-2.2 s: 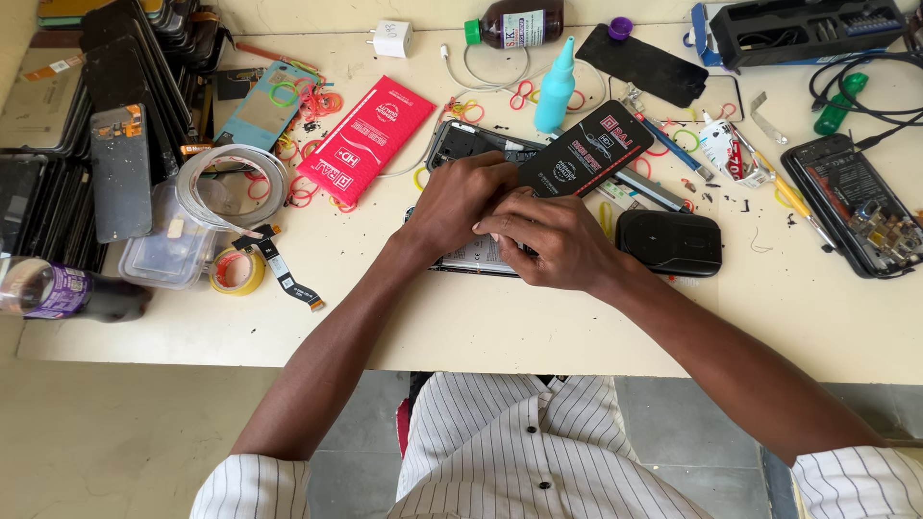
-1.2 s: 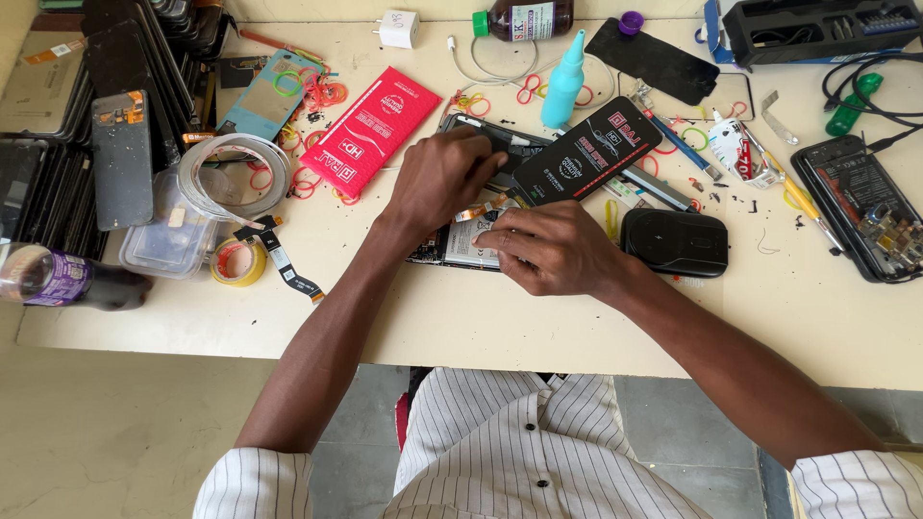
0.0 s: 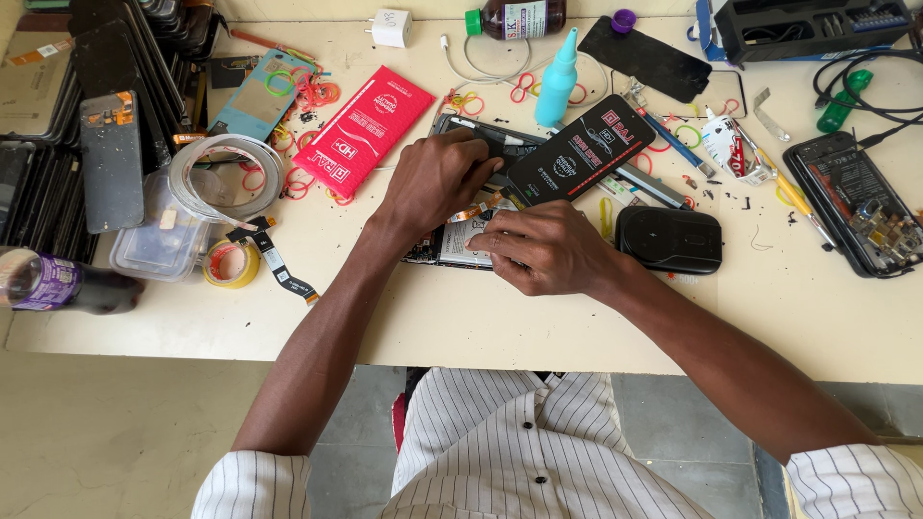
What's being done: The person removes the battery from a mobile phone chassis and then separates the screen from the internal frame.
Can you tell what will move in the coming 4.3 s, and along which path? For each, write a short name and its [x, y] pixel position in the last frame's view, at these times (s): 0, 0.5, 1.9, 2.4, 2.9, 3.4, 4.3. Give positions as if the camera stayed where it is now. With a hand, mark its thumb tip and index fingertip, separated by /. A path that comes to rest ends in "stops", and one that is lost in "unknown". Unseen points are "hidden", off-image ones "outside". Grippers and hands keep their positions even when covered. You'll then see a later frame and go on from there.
left hand: [498, 164]/[476, 171] [499, 167]/[478, 171] [500, 167]/[480, 172] [546, 207]/[521, 150] [553, 229]/[525, 143] [554, 231]/[530, 134] [555, 234]/[532, 132]
right hand: [492, 251]/[477, 244] [495, 258]/[478, 249] [496, 253]/[481, 246] [627, 109]/[620, 97] [640, 111]/[636, 94] [659, 72]/[638, 78] [687, 64]/[642, 84]

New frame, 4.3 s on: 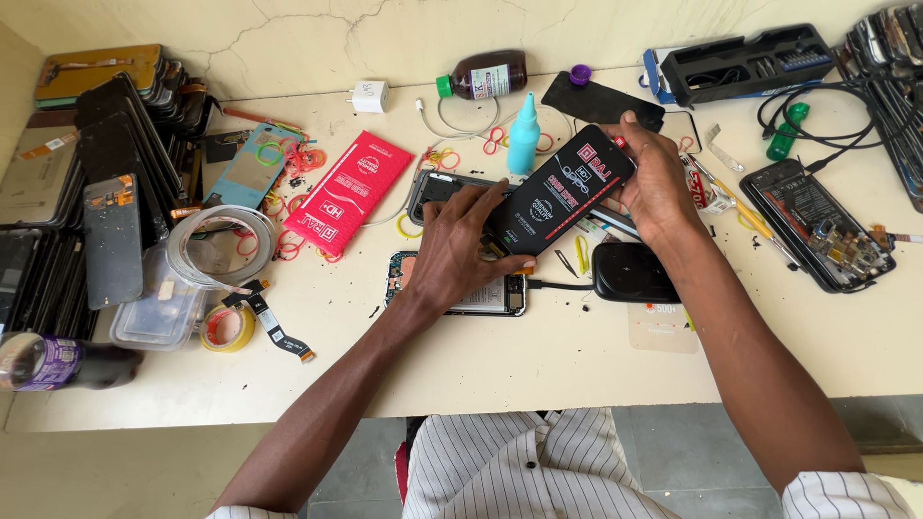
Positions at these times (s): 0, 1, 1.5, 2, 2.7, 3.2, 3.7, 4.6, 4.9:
black phone screen with red and white printed film: [560, 192] [552, 196] [543, 204] [547, 208] [543, 209] [575, 191] stops
left hand: [531, 272]/[501, 181] [529, 272]/[501, 184] [529, 273]/[500, 188] [529, 270]/[499, 197] [522, 239]/[498, 193] [489, 217]/[497, 200] [471, 213]/[491, 184] [652, 338]/[651, 316] [610, 330]/[608, 309]
right hand: [632, 114]/[596, 133] [620, 119]/[594, 139] [594, 132]/[593, 161] [592, 135]/[594, 164] [571, 149]/[569, 168] [466, 325]/[505, 321] [466, 309]/[492, 306] [580, 76]/[598, 149] [504, 174]/[525, 230]

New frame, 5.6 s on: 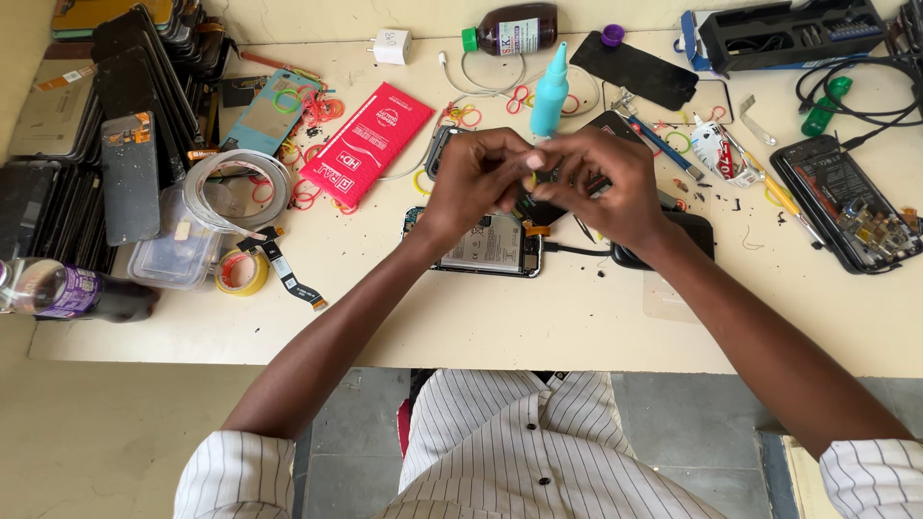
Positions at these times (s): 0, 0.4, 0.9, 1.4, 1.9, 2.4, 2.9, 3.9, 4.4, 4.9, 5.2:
red screen packaging sleeve: [366, 144] [366, 144] [366, 144] [366, 144] [377, 85] [425, 198] [384, 338] [382, 317] stops
left hand: [539, 157]/[542, 167] [539, 154]/[520, 126] [519, 158]/[518, 139] [416, 150]/[376, 94] [340, 105]/[342, 103] [428, 207]/[444, 167] [515, 18]/[518, 34] [529, 96]/[527, 98] [532, 111]/[526, 108] [540, 127]/[535, 121] [544, 128]/[537, 123]
right hand: [540, 186]/[547, 148] [542, 172]/[545, 150] [605, 133]/[584, 123] [648, 131]/[632, 120] [654, 110]/[653, 107] [483, 166]/[475, 132] [398, 286]/[400, 266] [493, 209]/[495, 200] [491, 218]/[495, 208] stops

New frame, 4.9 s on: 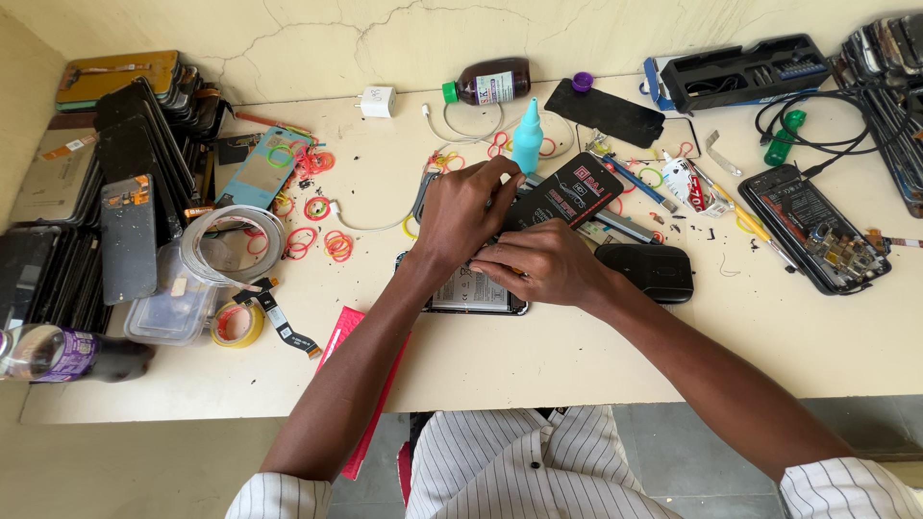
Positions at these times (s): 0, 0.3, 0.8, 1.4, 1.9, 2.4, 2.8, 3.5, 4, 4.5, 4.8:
plain black phone display panel: [604, 112] [604, 112] [604, 112] [601, 114] [623, 116] [654, 125] [630, 288] [710, 334] [669, 387] [673, 379] [673, 379]
purple bottle cap: [581, 82] [581, 82] [581, 82] [581, 82] [609, 75] [573, 115] stops
left hand: [517, 182]/[512, 176] [521, 183]/[514, 178] [517, 182]/[512, 176] [516, 184]/[511, 180] [514, 184]/[511, 180] [542, 196]/[536, 170] [595, 259]/[599, 250] [625, 352]/[626, 344] [628, 363]/[646, 344] [617, 347]/[636, 342] [586, 283]/[600, 289]
right hand: [479, 269]/[483, 259] [481, 271]/[484, 260] [494, 252]/[508, 248] [604, 144]/[632, 91] [630, 116]/[653, 96] [684, 138]/[693, 114] [633, 245]/[647, 236] [469, 207]/[470, 200] [476, 226]/[477, 221] [497, 220]/[498, 211] [499, 191]/[500, 186]

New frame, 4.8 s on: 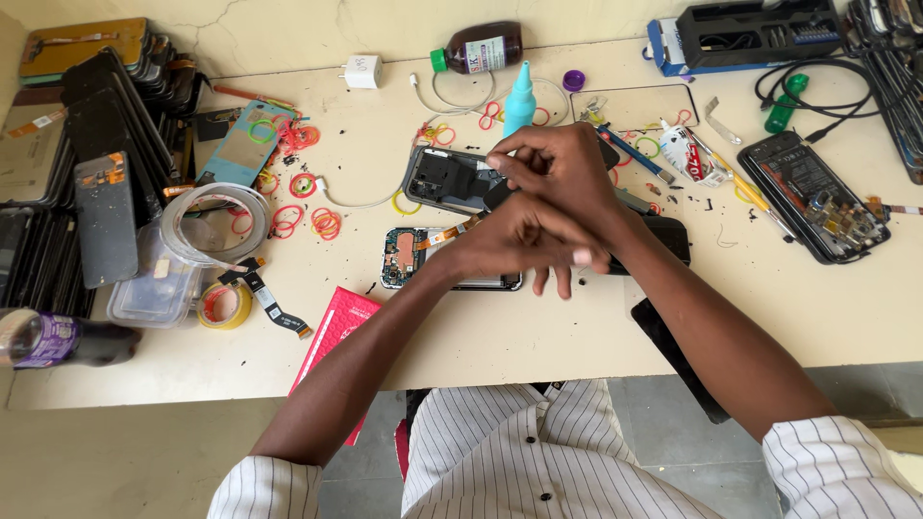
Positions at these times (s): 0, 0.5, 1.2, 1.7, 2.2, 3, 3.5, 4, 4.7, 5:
black phone screen with red and white printed film: [606, 153] [606, 153] [606, 153] [606, 153] [606, 153] [606, 153] [606, 153] [606, 153] [606, 153] [546, 177]
left hand: [584, 256]/[599, 262] [513, 152]/[515, 187] [528, 166]/[529, 197] [456, 108]/[472, 149] [463, 111]/[475, 150] [485, 126]/[487, 158] [620, 415]/[665, 368] [615, 446]/[681, 376] [580, 257]/[582, 260] [484, 129]/[480, 144]
right hand: [494, 162]/[495, 157] [517, 146]/[488, 147] [526, 155]/[524, 182] [606, 72]/[581, 96] [549, 116]/[541, 127] [561, 126]/[569, 138] [537, 120]/[552, 142] [522, 119]/[535, 145] [552, 112]/[554, 131] [585, 110]/[588, 112]

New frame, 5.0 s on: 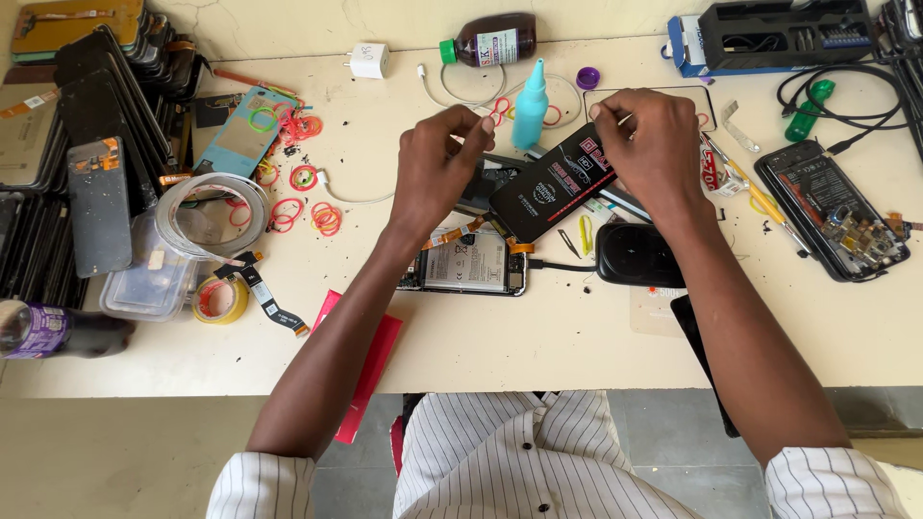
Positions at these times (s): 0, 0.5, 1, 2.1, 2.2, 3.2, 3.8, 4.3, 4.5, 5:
left hand: [491, 126]/[486, 142] [511, 176]/[512, 169] [508, 178]/[507, 171] [496, 172]/[507, 166] [497, 174]/[506, 168] [498, 170]/[509, 163] [470, 116]/[476, 127] [487, 130]/[489, 138] [492, 134]/[493, 142] [504, 155]/[501, 155]
right hand: [597, 108]/[600, 111] [590, 119]/[587, 110] [624, 123]/[602, 102] [621, 104]/[595, 94] [619, 105]/[593, 95] [621, 109]/[597, 97] [616, 106]/[599, 97] stops

